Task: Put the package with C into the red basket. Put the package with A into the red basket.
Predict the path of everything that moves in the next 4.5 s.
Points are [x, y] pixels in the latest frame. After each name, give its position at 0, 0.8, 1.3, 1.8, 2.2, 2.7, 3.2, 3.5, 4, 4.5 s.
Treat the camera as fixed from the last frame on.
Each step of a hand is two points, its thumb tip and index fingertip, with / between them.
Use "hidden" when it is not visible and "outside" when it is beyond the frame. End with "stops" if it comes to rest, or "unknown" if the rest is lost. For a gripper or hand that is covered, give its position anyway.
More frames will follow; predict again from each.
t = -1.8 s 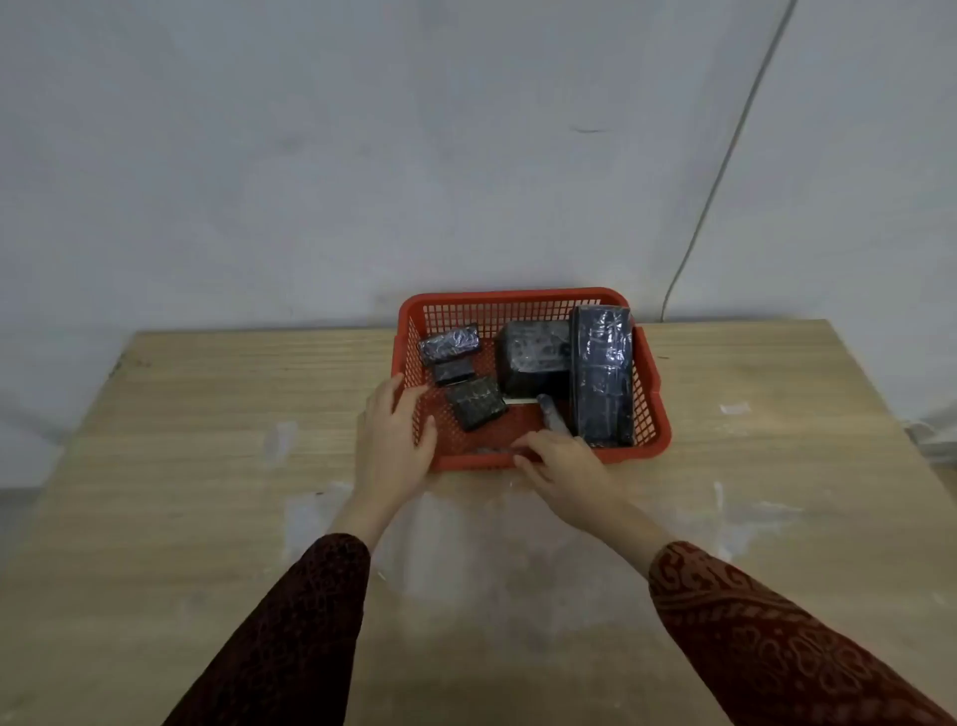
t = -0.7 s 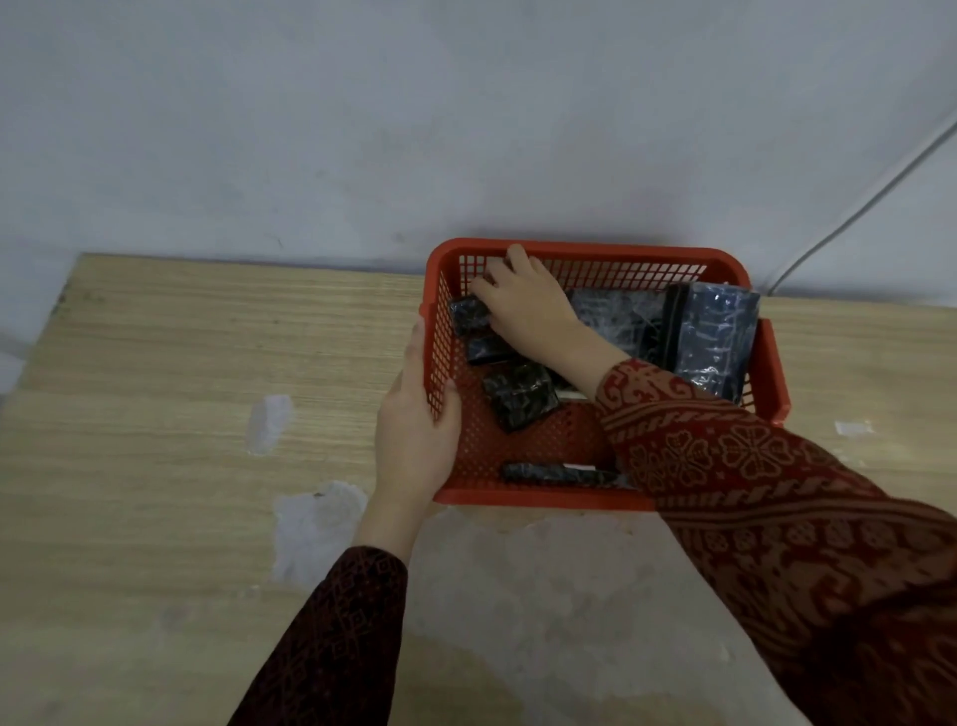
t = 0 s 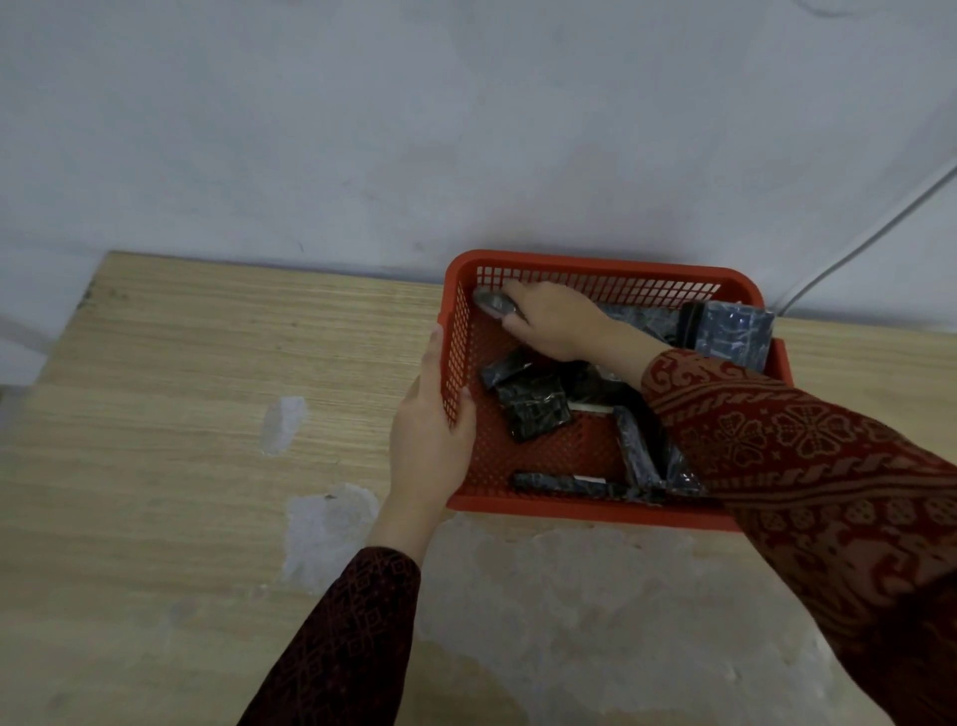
small flat black package labeled C: [501, 305] [501, 335] [506, 324] stops
small dark green package labeled C: [534, 404] [534, 404] [514, 399] [544, 387] [541, 391] [520, 399] [521, 355] [508, 388] [490, 364] [501, 363]
tiny black package labeled A: [504, 368] [504, 368] [504, 368] [504, 368] [504, 368] [504, 368] [504, 368] [504, 368] [504, 368] [494, 435]
right hand: [504, 318]/[513, 313] [505, 334]/[505, 314] [495, 420]/[522, 361] [543, 381]/[547, 347] [534, 378]/[532, 348] [500, 386]/[495, 385] [501, 356]/[497, 337] [500, 377]/[488, 344] [508, 381]/[494, 350] [504, 458]/[499, 415]

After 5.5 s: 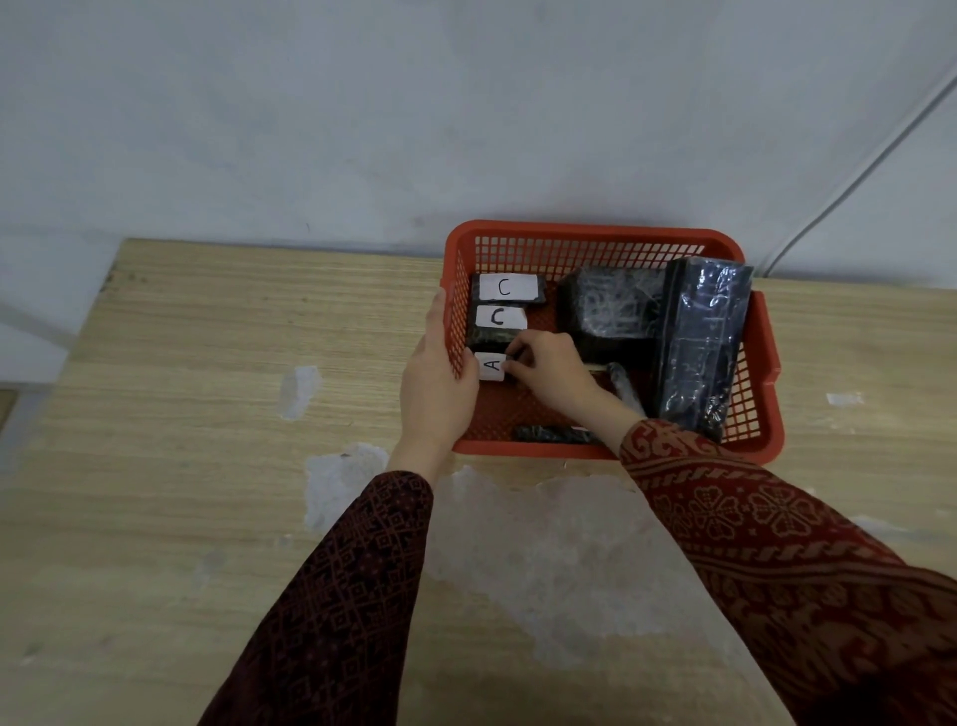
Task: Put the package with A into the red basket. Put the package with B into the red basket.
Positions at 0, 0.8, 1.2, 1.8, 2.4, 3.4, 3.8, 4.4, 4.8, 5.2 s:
long black box package labeled A: [701, 347] [701, 347] [714, 336] [761, 318] outside [933, 561] stops
small narrow black package labeled A: [625, 389] [625, 389] [625, 389] [625, 389] [625, 389] [625, 389] [628, 398] [618, 386] [536, 390] [495, 397]
left hand: [465, 350]/[433, 286] [466, 351]/[438, 287] [468, 352]/[461, 313] [576, 375]/[577, 335] outside/[956, 431] [807, 526]/[802, 496] [492, 429]/[487, 397] [484, 418]/[483, 392] stops
right hand: [504, 365]/[510, 357] [652, 394]/[652, 373] [656, 394]/[727, 344] [716, 373]/[765, 335] outside [893, 509]/[890, 472] [623, 421]/[638, 396] [622, 377]/[606, 380] [538, 404]/[533, 381] [510, 400]/[513, 380]

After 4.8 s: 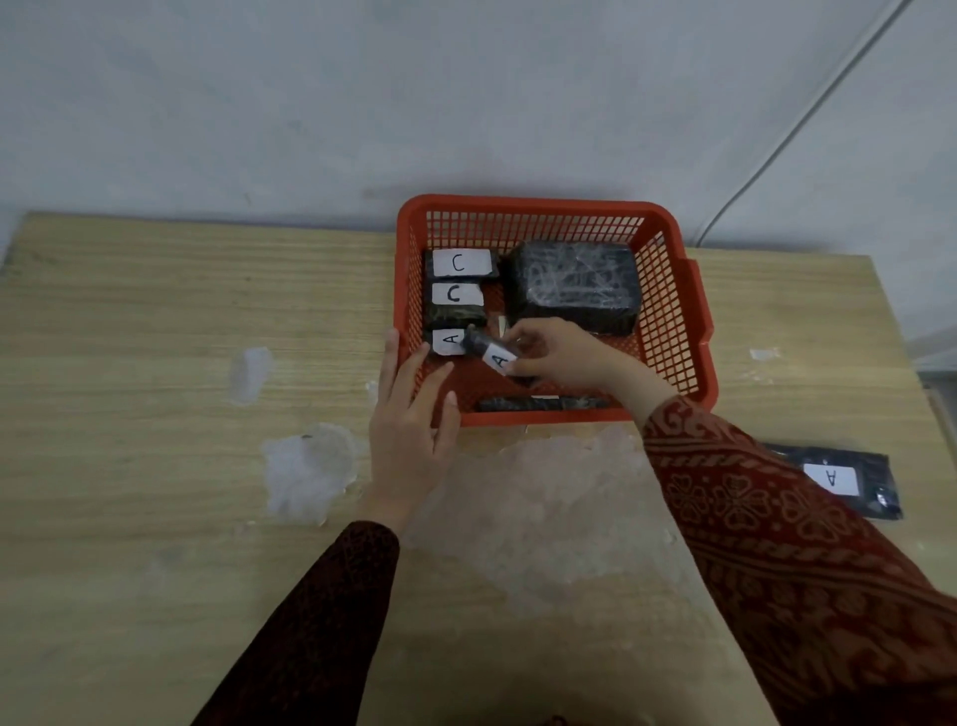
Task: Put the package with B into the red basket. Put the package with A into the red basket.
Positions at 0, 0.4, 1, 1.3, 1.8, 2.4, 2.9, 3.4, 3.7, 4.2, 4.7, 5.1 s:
small narrow black package labeled A: [498, 356] [459, 366] stops
thin long black package labeled B: [541, 403] [541, 403] [540, 400] [540, 380] [502, 401] [496, 400] [510, 398] stops
large wide black package labeled A: [573, 286] [573, 286] [573, 286] [573, 286] [573, 286] [573, 286] [573, 286] [579, 286] [638, 276] [639, 361] [642, 418] [687, 404]
left hand: [447, 385]/[446, 365] [442, 385]/[445, 368] [444, 385]/[448, 373] [447, 385]/[448, 378] [445, 387]/[446, 382] [445, 386]/[445, 383] [471, 349]/[468, 334] [545, 312]/[525, 287] [616, 298]/[563, 257] [609, 370]/[578, 327] [651, 388]/[573, 337] [686, 436]/[662, 391]
right hand: [500, 370]/[494, 349] [471, 369]/[474, 350] [555, 407]/[549, 395] [550, 402]/[548, 376] [517, 395]/[512, 383] [508, 391]/[505, 390] [593, 319]/[585, 312] [620, 345]/[645, 274] [699, 318]/[721, 243] [735, 336]/[708, 321] [695, 430]/[664, 380] [763, 375]/[756, 300]

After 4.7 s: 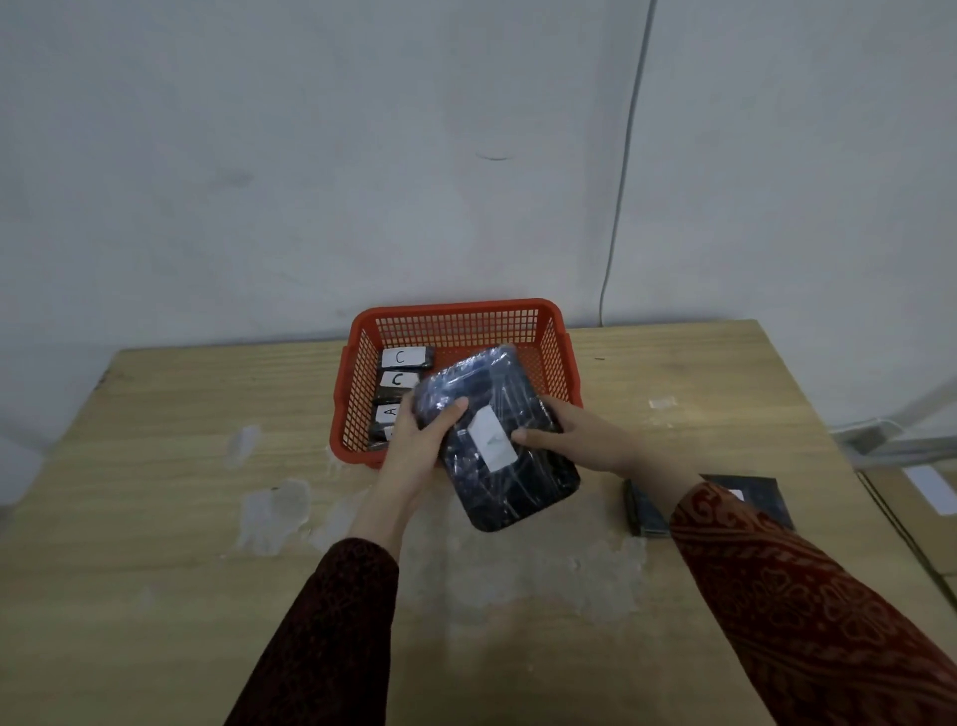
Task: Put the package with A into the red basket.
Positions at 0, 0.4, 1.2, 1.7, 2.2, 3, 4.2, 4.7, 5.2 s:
long black box package labeled A: [718, 498] [718, 498] [718, 498] [718, 498] [718, 498] [709, 502] [476, 457] [486, 488] [494, 446]
large wide black package labeled A: [495, 437] [520, 420] [500, 397] [482, 346] stops
left hand: [469, 402]/[437, 381] [499, 435]/[492, 410] [464, 415]/[437, 396] [459, 363]/[428, 336] [465, 370]/[426, 344] [656, 510]/[650, 481] [456, 457]/[434, 420] [462, 475]/[468, 455] [437, 462]/[414, 444]
right hand: [509, 431]/[507, 407] [546, 386]/[556, 343] [539, 380]/[545, 370] [507, 363]/[535, 331] [503, 378]/[517, 346] [748, 521]/[775, 498] [530, 449]/[536, 438] [528, 433]/[533, 421] [542, 445]/[568, 430]

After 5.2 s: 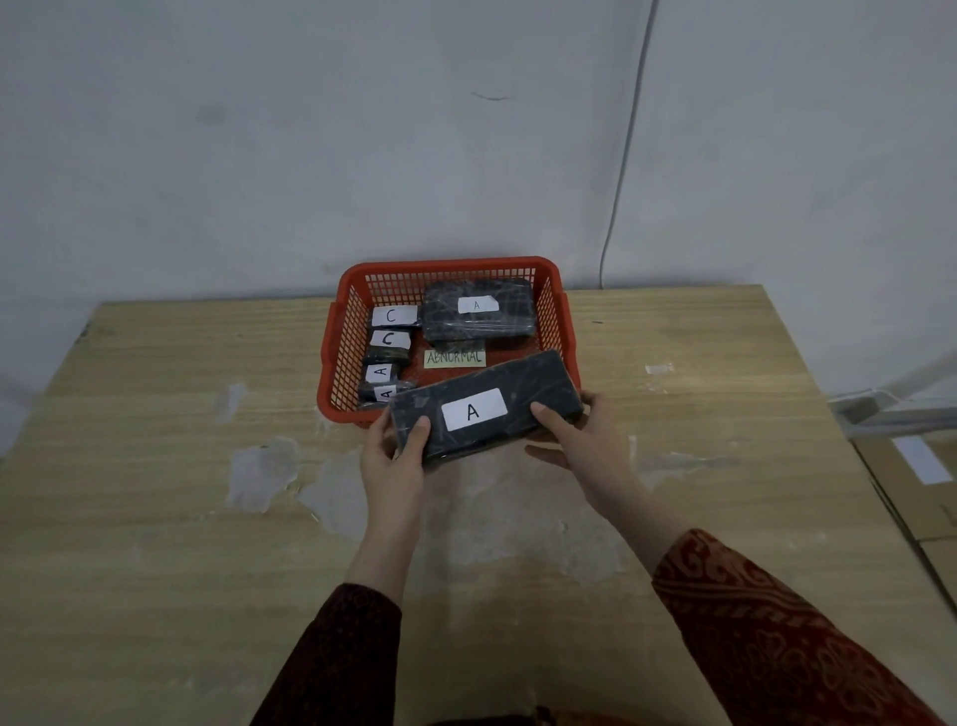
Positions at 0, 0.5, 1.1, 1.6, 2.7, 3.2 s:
long black box package labeled A: [484, 407] [480, 353] [481, 364] [483, 366] [476, 364] [472, 362]
left hand: [426, 423]/[403, 404] [434, 351]/[412, 345] [450, 380]/[432, 366] [447, 390]/[427, 356] [369, 385]/[379, 380] [372, 382]/[381, 378]
right hand: [534, 407]/[562, 393] [519, 363]/[556, 318] [522, 384]/[519, 347] [505, 390]/[514, 356] [425, 376]/[421, 364] [411, 384]/[411, 371]

